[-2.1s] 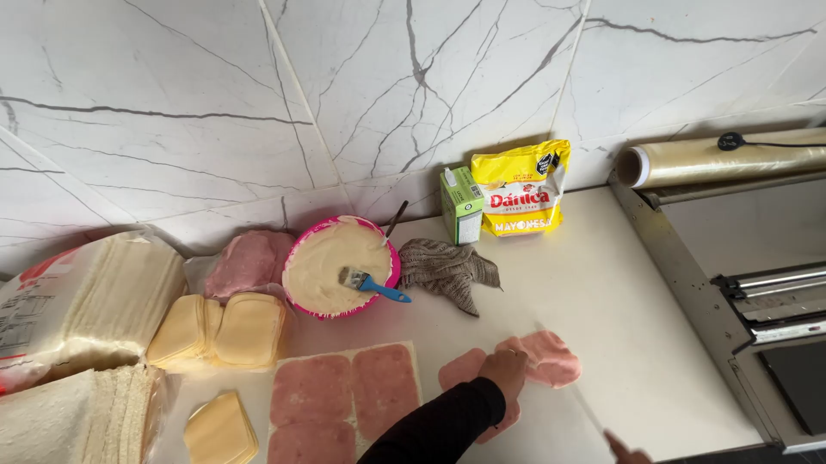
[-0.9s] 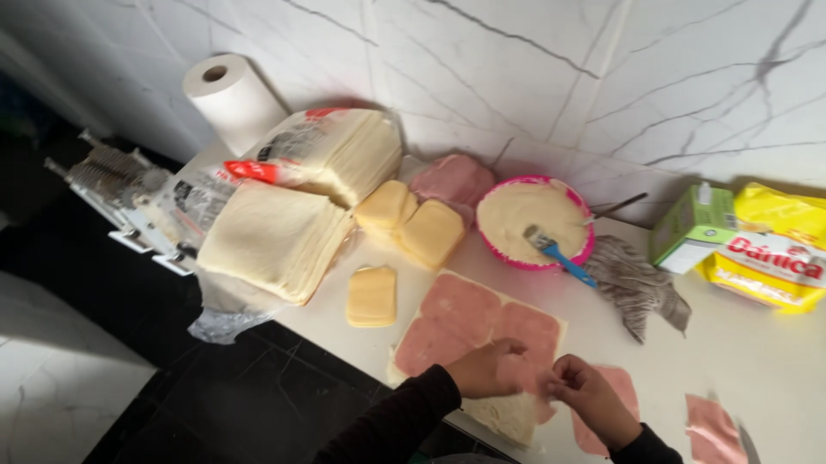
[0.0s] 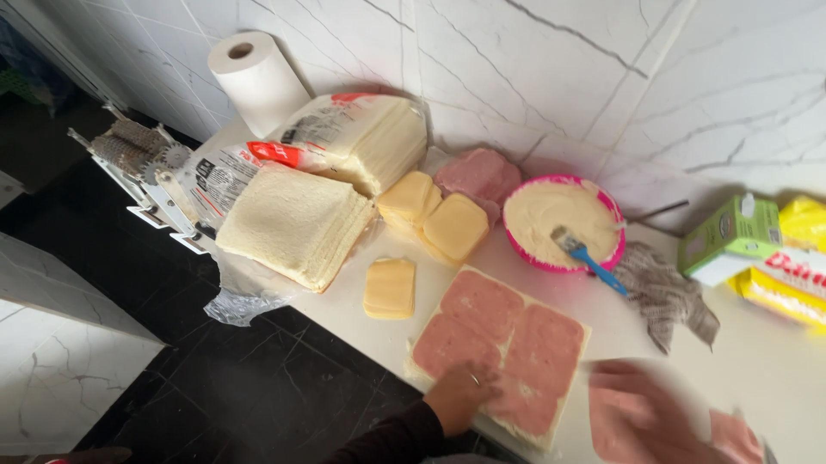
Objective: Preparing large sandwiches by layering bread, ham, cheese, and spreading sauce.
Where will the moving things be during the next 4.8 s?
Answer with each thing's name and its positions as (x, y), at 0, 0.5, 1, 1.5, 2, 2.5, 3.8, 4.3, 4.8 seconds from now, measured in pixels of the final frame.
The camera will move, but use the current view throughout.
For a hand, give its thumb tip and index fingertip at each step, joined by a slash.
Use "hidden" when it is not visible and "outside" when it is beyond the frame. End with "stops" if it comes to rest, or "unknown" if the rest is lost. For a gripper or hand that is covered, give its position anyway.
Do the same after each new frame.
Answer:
blue-handled basting brush: (585, 258) (585, 258) (585, 258) (566, 244) (475, 317) (411, 319) (517, 379) (557, 260) (545, 346)
left hand: (479, 402)/(498, 392) (469, 414)/(488, 412) (460, 406)/(478, 403) (356, 342)/(360, 320) (345, 323)/(341, 320) (342, 325)/(335, 322) (342, 330)/(337, 327) unknown

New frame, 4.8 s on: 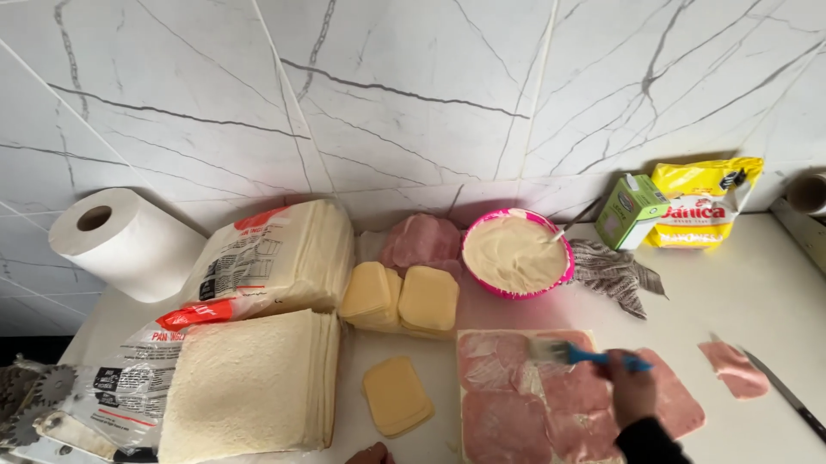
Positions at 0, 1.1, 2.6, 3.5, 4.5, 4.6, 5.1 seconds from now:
blue-handled basting brush: (583, 356) (614, 414) (551, 266) (551, 266) (551, 266) (556, 267) (533, 250)
large square bread sheet: (243, 384) (243, 384) (251, 369) (538, 383) (534, 370) (540, 368) (534, 377)
left hand: (391, 451)/(383, 455) (389, 449)/(382, 453) (188, 354)/(170, 352) (477, 372)/(476, 344) (520, 407)/(527, 369) (536, 417)/(537, 380) (405, 456)/(395, 448)
right hand: (614, 354)/(606, 355) (656, 405)/(651, 405) (642, 362)/(635, 355) (603, 388)/(600, 370) (588, 317)/(605, 299) (582, 281)/(591, 270) (545, 247)/(544, 241)

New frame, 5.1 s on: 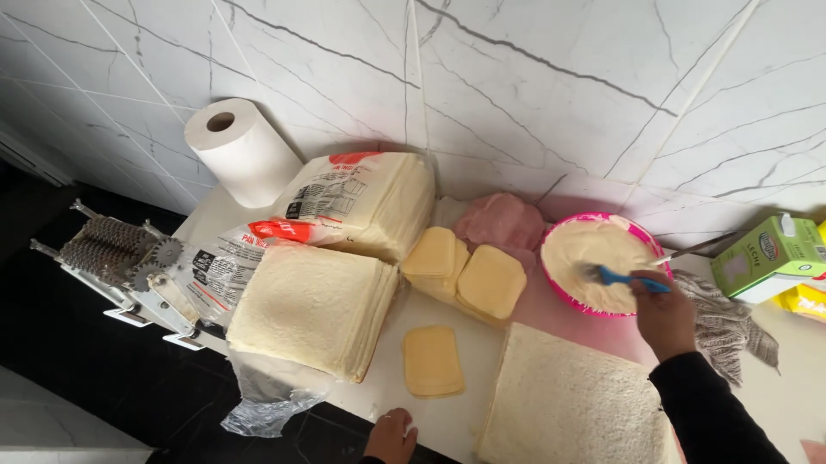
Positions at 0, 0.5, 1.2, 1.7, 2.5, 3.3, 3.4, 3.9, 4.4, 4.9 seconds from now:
blue-handled basting brush: (617, 278) (595, 416) (524, 455) outside (524, 379) (589, 281) (595, 276) (691, 402) (608, 377) (655, 399)
right hand: (633, 281)/(634, 274) (633, 429)/(626, 420) (550, 455)/(543, 441) outside (537, 405)/(530, 396) (602, 280)/(599, 275) (610, 281)/(605, 272) (722, 405)/(723, 407) (649, 399)/(643, 390) (677, 428)/(681, 420)

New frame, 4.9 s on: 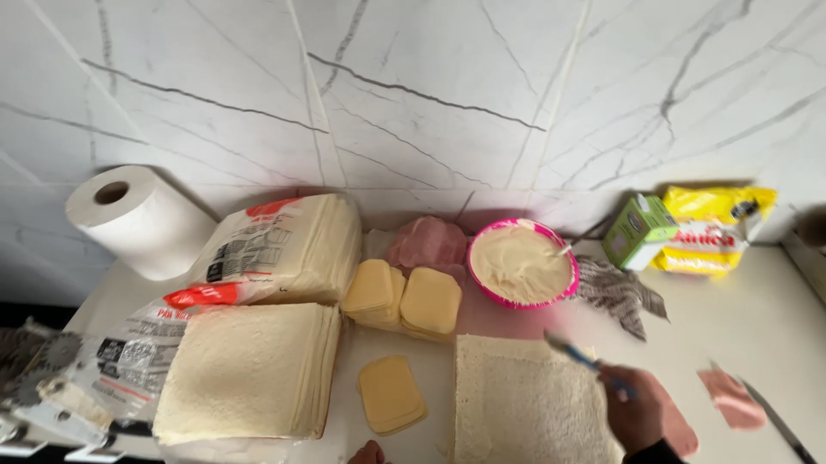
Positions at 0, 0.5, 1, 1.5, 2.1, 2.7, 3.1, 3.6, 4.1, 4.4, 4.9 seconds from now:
blue-handled basting brush: (585, 360) (591, 299) (614, 367) (627, 356) (648, 391) (669, 428) (524, 283) (591, 402) outside outside (624, 453)
left hand: (394, 457)/(379, 449) (383, 459)/(369, 453) (390, 462)/(377, 457) (393, 463)/(378, 457) (390, 463)/(372, 454) outside/(372, 456) (394, 459)/(371, 460) outside/(376, 462) outside/(374, 463) stops
right hand: (605, 377)/(606, 369) (616, 310)/(616, 303) (653, 374)/(648, 364) (653, 385)/(647, 370) unknown

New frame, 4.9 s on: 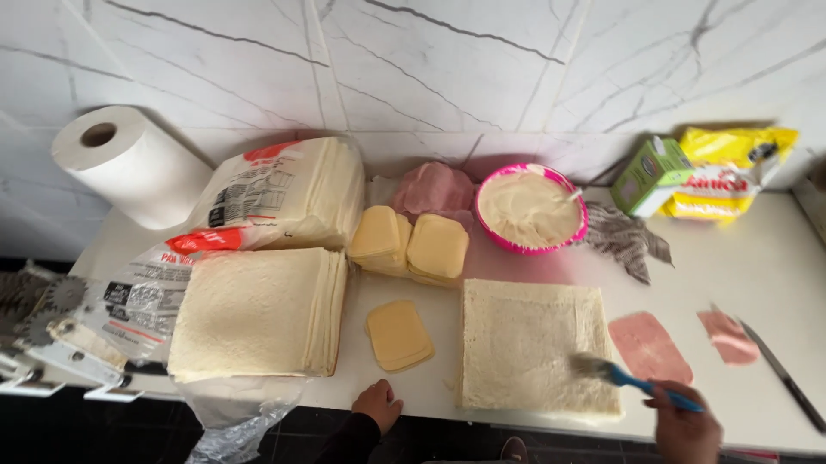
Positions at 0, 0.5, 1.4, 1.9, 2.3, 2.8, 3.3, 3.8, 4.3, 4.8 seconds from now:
blue-handled basting brush: (626, 379) (571, 241) (522, 370) (539, 387) (583, 355) (595, 226) (586, 230) stops
yellow cheese slice: hidden hidden hidden hidden hidden hidden hidden (410, 332) (437, 351) (476, 289)
yellow cheese slice: (399, 335) (399, 335) (399, 335) (399, 335) (399, 335) (399, 335) (416, 339) (419, 337) (455, 359) (619, 394)
left hand: (401, 401)/(388, 396) (411, 397)/(395, 396) (405, 396)/(388, 395) (403, 399)/(387, 396) (407, 393)/(390, 392) (415, 383)/(397, 388) (401, 310)/(392, 306) (425, 338)/(418, 337) (433, 341)/(434, 336) (479, 312)/(490, 294)
right hand: (650, 387)/(649, 383) (597, 254)/(593, 249) (549, 372)/(546, 365) (576, 399)/(572, 394) (607, 377)/(606, 367) (637, 240)/(637, 231) (608, 315)/(605, 312) (474, 351)/(464, 350) (470, 344)/(465, 340) (632, 389)/(626, 379)

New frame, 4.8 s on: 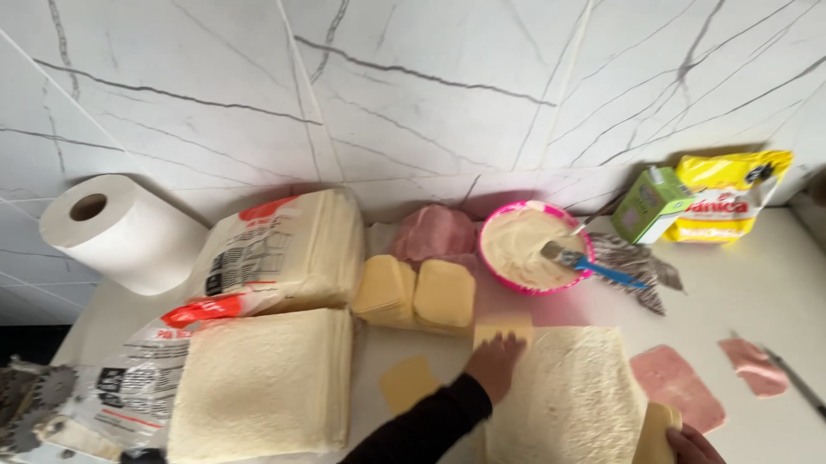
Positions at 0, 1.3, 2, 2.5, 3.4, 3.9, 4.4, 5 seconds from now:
black-handled knife: (796, 383) (796, 383) (796, 383) (796, 383) (796, 383) (796, 383) outside outside
yellow cheese slice: (502, 338) (519, 357) stops
yellow cheese slice: (657, 434) (601, 346) (607, 355) stops
yellow cheese slice: hidden (500, 404) (599, 429) (619, 425) (621, 419) (622, 430) stops
yellow cheese slice: hidden hidden (564, 429) (570, 427) (542, 422) stops
yellow cheese slice: (409, 385) (409, 385) (409, 385) (409, 385) (409, 385) (430, 393) (422, 398) (658, 396)
left hand: (506, 360)/(515, 340) (493, 405)/(500, 392) (561, 417)/(564, 415) (564, 414)/(563, 400) outside/(566, 427) (424, 380)/(421, 375) (423, 380)/(416, 375) (703, 383)/(692, 367)
right hand: (671, 429)/(662, 418) (619, 383)/(604, 372) (615, 423)/(602, 412) (648, 427)/(655, 394) outside/(600, 422) unknown

